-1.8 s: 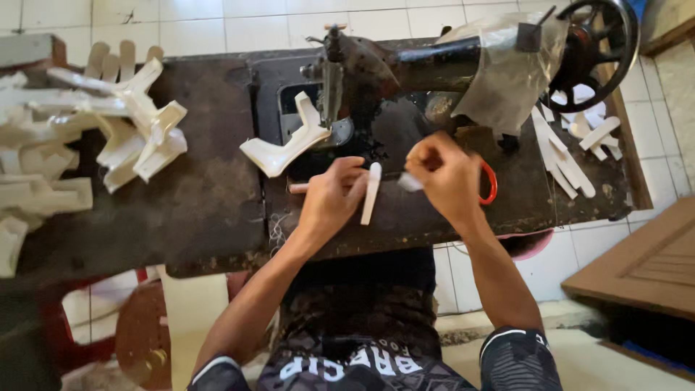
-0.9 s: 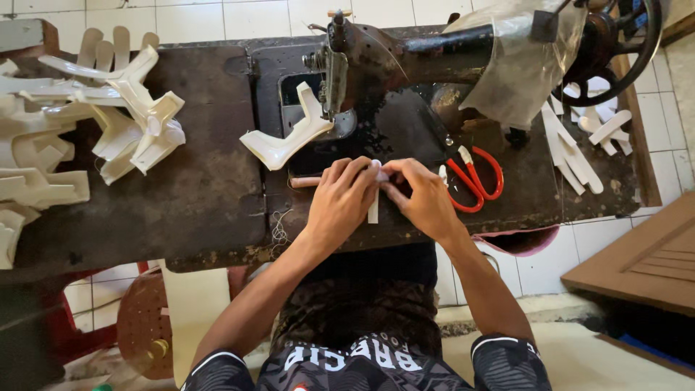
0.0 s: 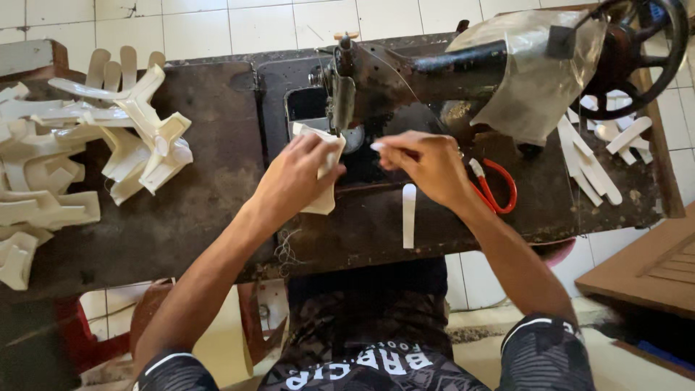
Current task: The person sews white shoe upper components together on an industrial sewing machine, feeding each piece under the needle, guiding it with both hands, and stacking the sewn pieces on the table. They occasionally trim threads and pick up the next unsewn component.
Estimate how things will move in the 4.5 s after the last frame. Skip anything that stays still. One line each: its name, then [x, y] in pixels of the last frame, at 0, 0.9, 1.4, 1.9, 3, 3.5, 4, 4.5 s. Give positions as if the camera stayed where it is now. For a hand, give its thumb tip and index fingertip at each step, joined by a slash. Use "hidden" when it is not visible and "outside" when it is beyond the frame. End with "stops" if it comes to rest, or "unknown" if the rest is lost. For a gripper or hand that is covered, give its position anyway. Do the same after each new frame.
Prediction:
white Y-shaped shoe upper piece: [324, 163] [315, 143] [314, 142] [316, 141] [312, 120] [313, 118] [321, 166] [360, 167]
small white fabric patch: [377, 146] [338, 155] [336, 154] [335, 153] [331, 144] [332, 146] hidden hidden
left hand: [339, 169]/[337, 145] [329, 188]/[329, 171] [325, 189]/[328, 173] [328, 185]/[329, 165] [319, 163]/[329, 147] [315, 163]/[326, 146] [336, 172]/[326, 148] [333, 166]/[328, 147]
right hand: [384, 155]/[378, 146] [349, 154]/[354, 142] [348, 161]/[360, 154] [348, 161]/[362, 152] [388, 141]/[392, 138] [371, 109]/[365, 83] [366, 115]/[361, 87] [363, 111]/[355, 96]

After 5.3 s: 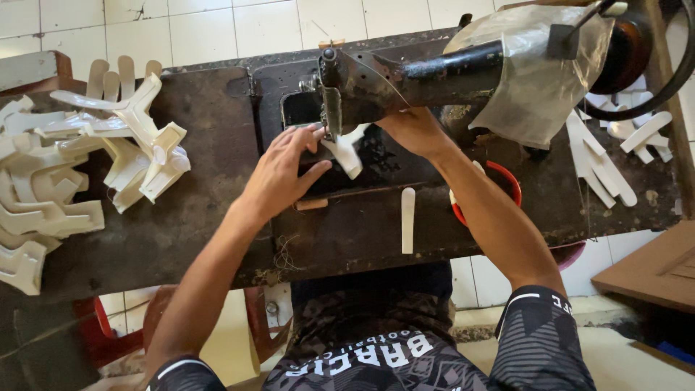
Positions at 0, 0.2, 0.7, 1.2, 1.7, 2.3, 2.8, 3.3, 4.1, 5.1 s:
white Y-shaped shoe upper piece: [347, 148] [350, 145] [316, 109] [285, 111] [319, 148] [353, 174] [368, 161] [372, 146] [371, 145] [330, 184]
small white fabric patch: hidden hidden hidden hidden hidden hidden [328, 145] [330, 142] [331, 132] [294, 169]
black sewing machine handwheel: [631, 54] [631, 54] [631, 54] [631, 54] [631, 54] [631, 54] [631, 54] [633, 40] [639, 38] [639, 32]
left hand: [328, 163]/[317, 132] [328, 166]/[316, 138] [324, 150]/[316, 130] [314, 156]/[319, 129] [347, 183]/[331, 157] [322, 150]/[311, 142] [331, 157]/[314, 156] [333, 148]/[317, 149] [333, 145]/[318, 153] [290, 182]/[281, 196]
right hand: [366, 111]/[360, 100] [363, 109]/[356, 93] [360, 109]/[353, 93] [360, 107]/[355, 95] [361, 107]/[353, 91] [361, 106]/[354, 87] [382, 137]/[389, 134] [659, 10]/outside [357, 95]/[344, 78] [656, 45]/outside

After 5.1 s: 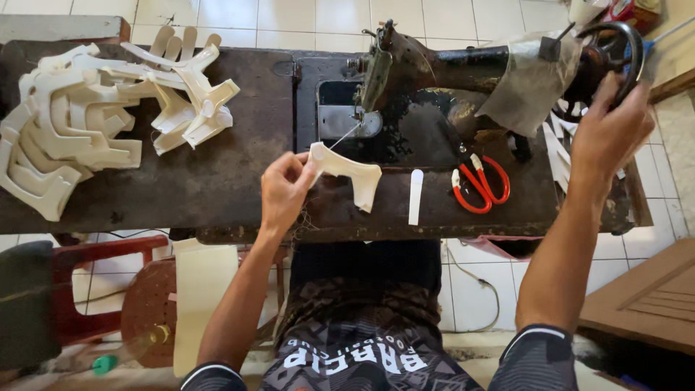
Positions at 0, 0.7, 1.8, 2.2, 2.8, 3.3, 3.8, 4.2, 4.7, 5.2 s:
white Y-shaped shoe upper piece: [347, 169] [310, 132] [328, 128] [328, 130] [324, 115] [324, 114] [331, 107] [331, 106] [328, 104] [326, 102]
long white rounded strip: [415, 197] [408, 200] [388, 130] [387, 130] [388, 122] [386, 122] [386, 130] [377, 131] [373, 129] [374, 126]
small white fabric patch: [318, 152] [305, 123] [309, 112] [308, 112] [310, 101] [310, 99] [323, 88] [324, 88] [321, 87] [318, 86]
left hand: [313, 163]/[302, 175] [365, 153]/[355, 134] [354, 165]/[353, 152] [356, 164]/[353, 154] [350, 158]/[361, 131] [348, 157]/[358, 133] [343, 152]/[354, 138] [345, 152]/[352, 137] [347, 144]/[349, 134] [348, 144]/[349, 132]
right hand: [612, 83]/[642, 68] [420, 212]/[420, 195] [375, 136]/[374, 141] [375, 136]/[375, 140] [597, 76]/[589, 78] [626, 74]/[648, 63] [381, 74]/[376, 57] [387, 146]/[382, 139] [387, 141]/[379, 133] [385, 136]/[378, 128]

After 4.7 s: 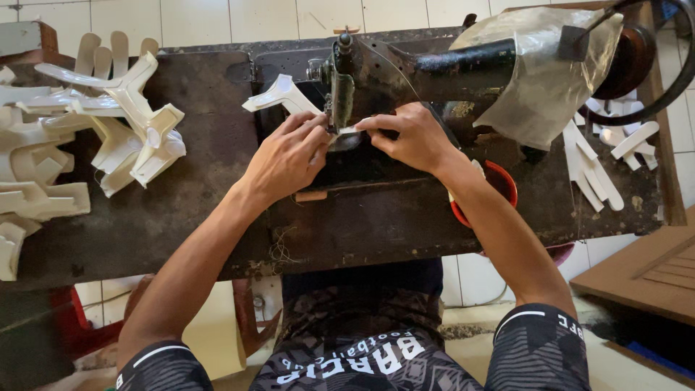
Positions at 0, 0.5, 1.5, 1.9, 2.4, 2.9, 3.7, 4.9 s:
white Y-shaped shoe upper piece: [295, 102] [292, 100] [339, 149] [340, 150] [340, 144] [340, 142] [361, 161] [366, 147]
small white fabric patch: [285, 83] [280, 83] hidden hidden hidden hidden [373, 188] [385, 168]
left hand: [324, 147]/[325, 135] [324, 147]/[324, 133] [326, 160]/[334, 140] [326, 157]/[333, 139] [325, 148]/[326, 139] [328, 145]/[324, 135] [316, 135]/[317, 127] [318, 135]/[318, 128]
right hand: [372, 136]/[361, 128] [368, 131]/[358, 124] [358, 94]/[373, 28] [363, 97]/[363, 65] [365, 98]/[361, 78] [363, 103]/[360, 93] [364, 95]/[362, 71] [363, 100]/[361, 97]

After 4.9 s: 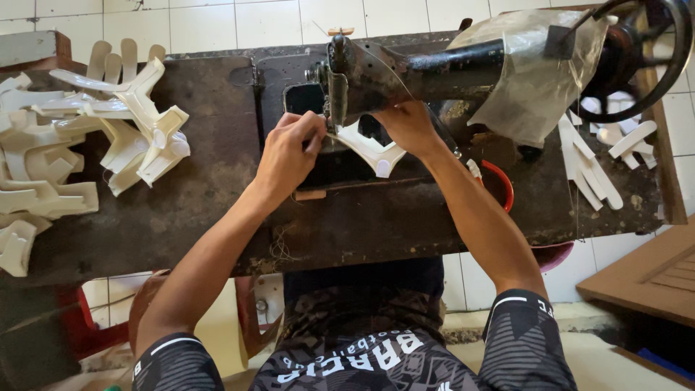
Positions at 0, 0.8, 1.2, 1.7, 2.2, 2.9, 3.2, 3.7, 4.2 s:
white Y-shaped shoe upper piece: [365, 148] [321, 114] [320, 115] [312, 106] [312, 93] [312, 68] [312, 60] [295, 75] [261, 103]
long white rounded strip: hidden [338, 166] [340, 169] [335, 161] [334, 148] [331, 139] [326, 127] [316, 106] [303, 127]
small white fabric patch: [383, 168] hidden hidden hidden hidden hidden hidden hidden [248, 69]
left hand: [318, 137]/[318, 130] [336, 152]/[323, 124] [337, 153]/[324, 122] [332, 159]/[321, 121] [331, 160]/[323, 119] [330, 149]/[325, 118] [330, 144]/[325, 117] [326, 145]/[322, 125] [322, 157]/[317, 132]
right hand: [362, 103]/[359, 100] [366, 98]/[362, 82] [361, 150]/[356, 139] [359, 158]/[350, 148] [359, 155]/[347, 145] [361, 129]/[365, 130] [374, 105]/[372, 101] [365, 104]/[360, 92] [365, 112]/[361, 99]

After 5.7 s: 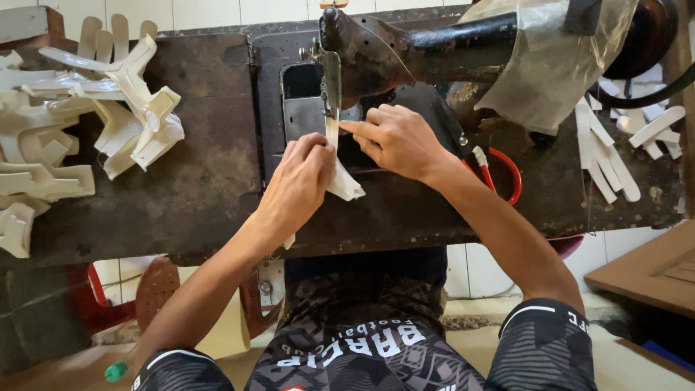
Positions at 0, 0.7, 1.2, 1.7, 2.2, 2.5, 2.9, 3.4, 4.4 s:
white Y-shaped shoe upper piece: [338, 180] [338, 154] [335, 144] [329, 134] [329, 132] [321, 123] [269, 92] [245, 90] [292, 135]
long white rounded strip: [331, 130] [333, 126] [331, 122] hidden hidden hidden hidden hidden [282, 63]
small white fabric patch: hidden hidden hidden hidden [268, 147] [263, 104] [267, 80] [269, 108] [272, 158]
left hand: [333, 165]/[332, 151] [332, 148]/[324, 117] [330, 135]/[313, 100] [331, 129]/[314, 101] [348, 144]/[321, 112] [334, 140]/[315, 107] [328, 129]/[313, 99] [319, 77]/[306, 58] [294, 97]/[272, 62]
right hand: [357, 140]/[343, 125] [359, 143]/[344, 126] [362, 139]/[347, 127] [364, 136]/[344, 124] [364, 135]/[348, 122] [366, 136]/[345, 121] [367, 130]/[356, 119] unknown

